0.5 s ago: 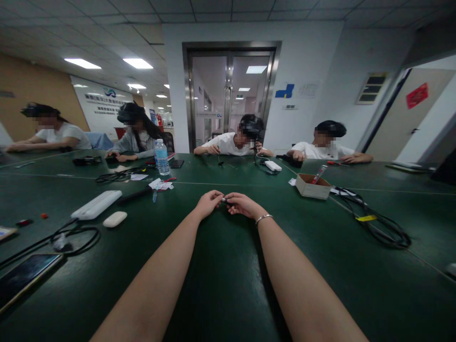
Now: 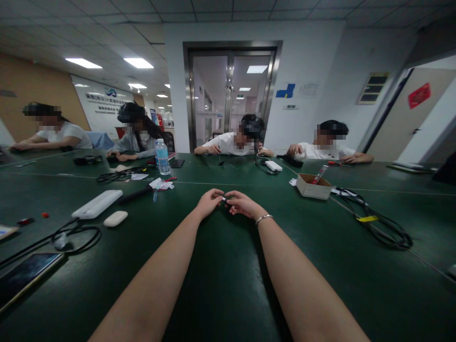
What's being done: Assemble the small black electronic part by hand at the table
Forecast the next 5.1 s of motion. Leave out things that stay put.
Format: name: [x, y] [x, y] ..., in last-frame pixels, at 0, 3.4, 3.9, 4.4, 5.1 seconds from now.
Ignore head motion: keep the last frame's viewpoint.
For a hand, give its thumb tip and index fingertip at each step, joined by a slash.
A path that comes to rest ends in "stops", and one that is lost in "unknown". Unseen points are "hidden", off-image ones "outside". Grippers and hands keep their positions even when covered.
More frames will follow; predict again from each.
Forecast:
small black electronic part with metal tip: [225, 199] [236, 201] [233, 201] [229, 202] [228, 205]
right hand: [227, 202]/[225, 197] [229, 207]/[229, 204] [231, 207]/[230, 203] [226, 209]/[227, 205] [223, 209]/[225, 206]

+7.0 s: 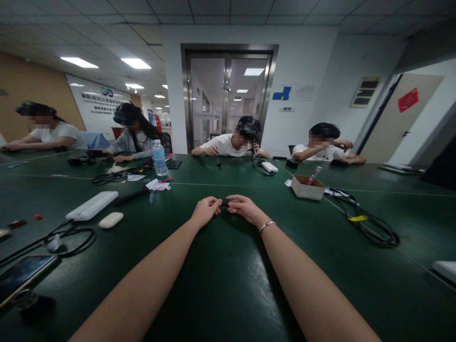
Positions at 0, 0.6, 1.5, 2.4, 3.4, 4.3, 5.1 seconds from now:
right hand: [229, 205]/[227, 198] [230, 203]/[229, 199] [229, 204]/[228, 199] [221, 208]/[220, 206] [227, 209]/[224, 202] [231, 204]/[227, 198] [228, 203]/[226, 198]

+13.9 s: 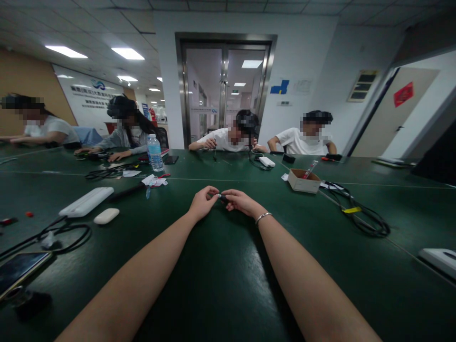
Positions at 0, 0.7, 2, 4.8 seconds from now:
small black electronic part with metal tip: [223, 199] [223, 199] [221, 199] [225, 220]
left hand: [218, 196]/[218, 193] [220, 197]/[222, 197] [219, 195]/[219, 200] [228, 226]/[231, 223]

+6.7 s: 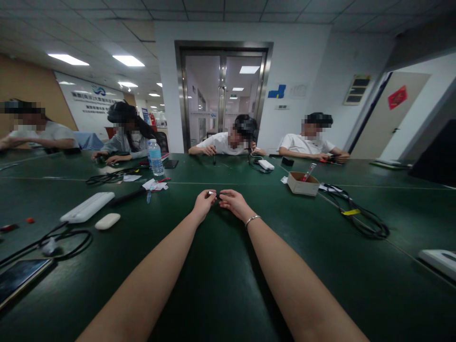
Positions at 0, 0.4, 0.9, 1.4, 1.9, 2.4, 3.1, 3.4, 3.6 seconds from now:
left hand: [215, 194]/[215, 191] [214, 195]/[214, 191] [215, 195]/[217, 194] [215, 195]/[217, 196] [215, 194]/[216, 199] [215, 193]/[215, 199] [215, 192]/[215, 200] [216, 192]/[214, 205] [217, 192]/[215, 205]

